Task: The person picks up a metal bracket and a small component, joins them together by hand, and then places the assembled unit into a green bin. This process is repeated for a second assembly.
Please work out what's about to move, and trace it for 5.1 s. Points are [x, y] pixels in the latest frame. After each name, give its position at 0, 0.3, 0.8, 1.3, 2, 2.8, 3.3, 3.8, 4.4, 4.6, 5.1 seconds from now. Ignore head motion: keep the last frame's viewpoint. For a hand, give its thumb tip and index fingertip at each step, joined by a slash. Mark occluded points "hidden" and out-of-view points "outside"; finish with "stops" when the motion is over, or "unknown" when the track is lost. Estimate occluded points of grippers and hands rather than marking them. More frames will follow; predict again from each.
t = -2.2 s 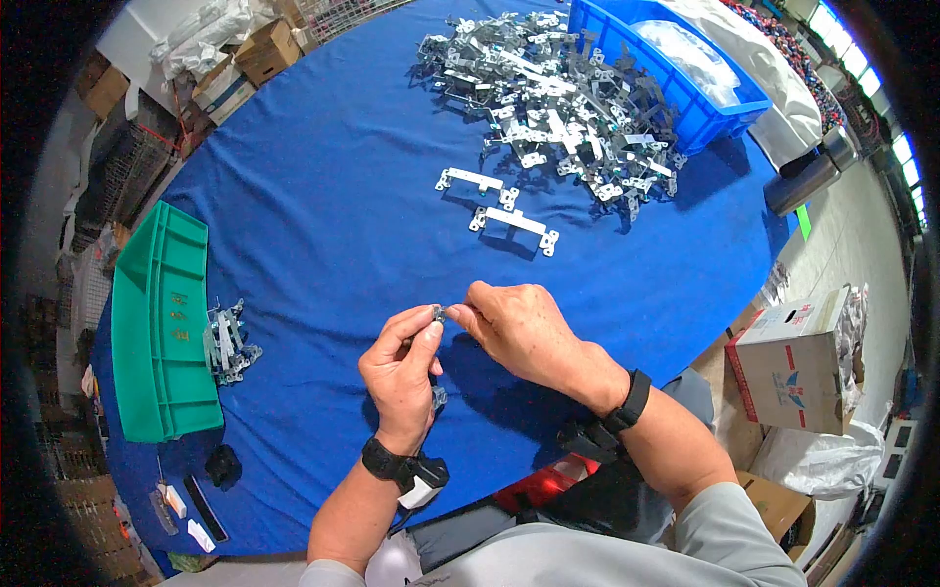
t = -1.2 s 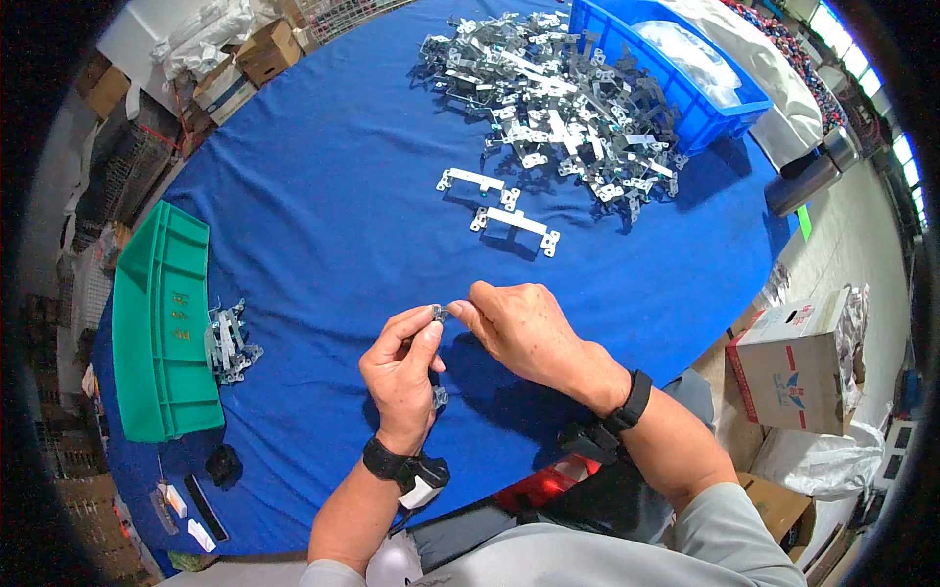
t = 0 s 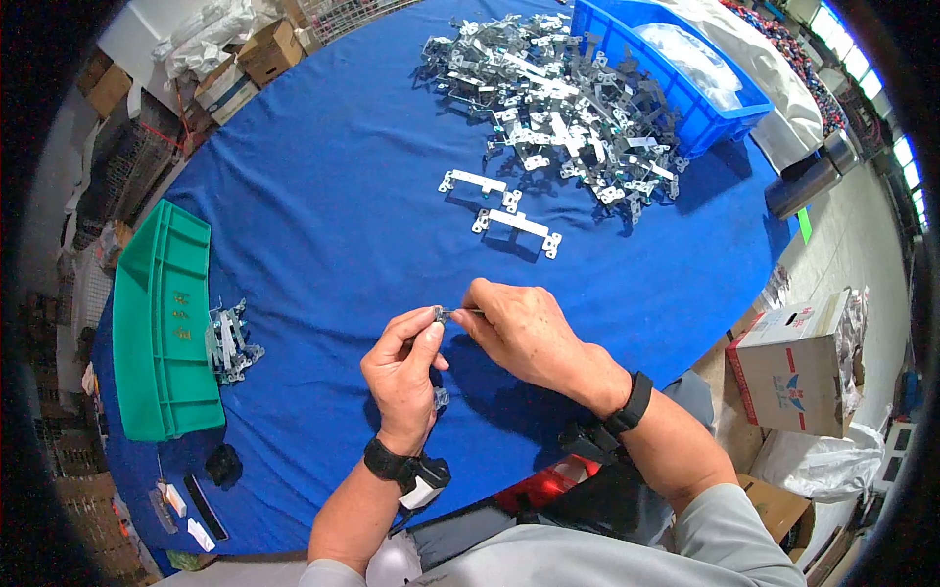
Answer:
small thin screwdriver: [472, 310] [471, 309] [461, 312] [455, 311] [461, 314] [461, 315] [452, 312] [467, 315] [453, 311] [468, 315] [463, 315]

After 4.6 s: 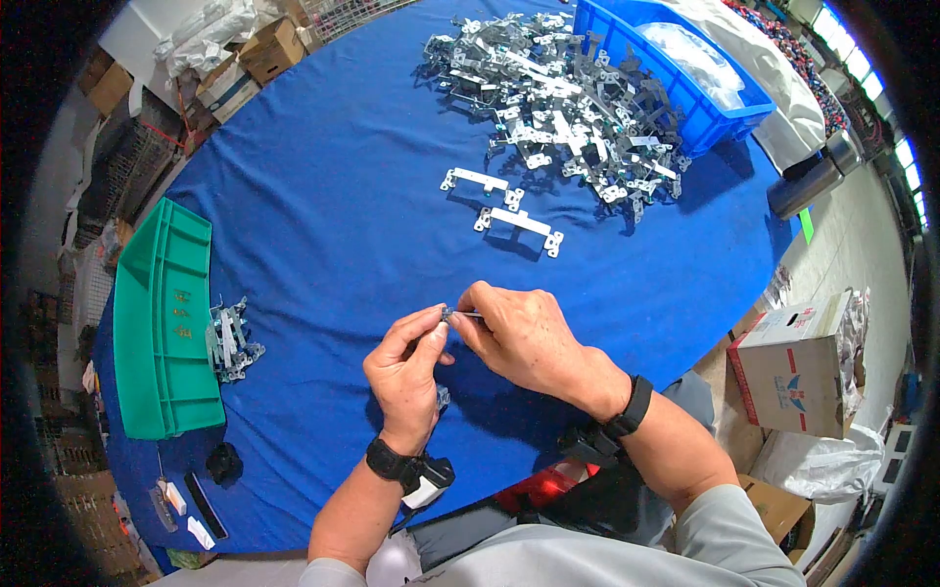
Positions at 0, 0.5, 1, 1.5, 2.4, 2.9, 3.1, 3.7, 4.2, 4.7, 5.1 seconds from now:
silver metal bracket: [445, 316] [448, 317] [446, 316] [446, 316] [445, 316] [423, 315] [423, 304] [432, 313] [440, 315] [438, 307] [449, 294]
small thin screwdriver: [470, 314] [465, 314] [471, 313] [466, 307] [472, 297] [477, 292] [484, 287] [468, 305] [460, 305] [467, 299] [479, 291]
left hand: [439, 327]/[438, 309] [438, 329]/[440, 311] [439, 327]/[435, 306] [439, 326]/[434, 305] [439, 325]/[432, 303] [368, 315]/[401, 285] [363, 310]/[387, 279] [422, 317]/[427, 298] [437, 325]/[435, 304] [433, 316]/[432, 296] [448, 305]/[443, 286]
right hand: [457, 317]/[482, 318] [459, 321]/[481, 319] [459, 316]/[484, 316] [462, 315]/[471, 304] [468, 308]/[478, 300] [463, 308]/[468, 300] [470, 292]/[476, 293] [469, 311]/[475, 304] [472, 313]/[475, 305] [461, 309]/[474, 302] [468, 299]/[479, 291]

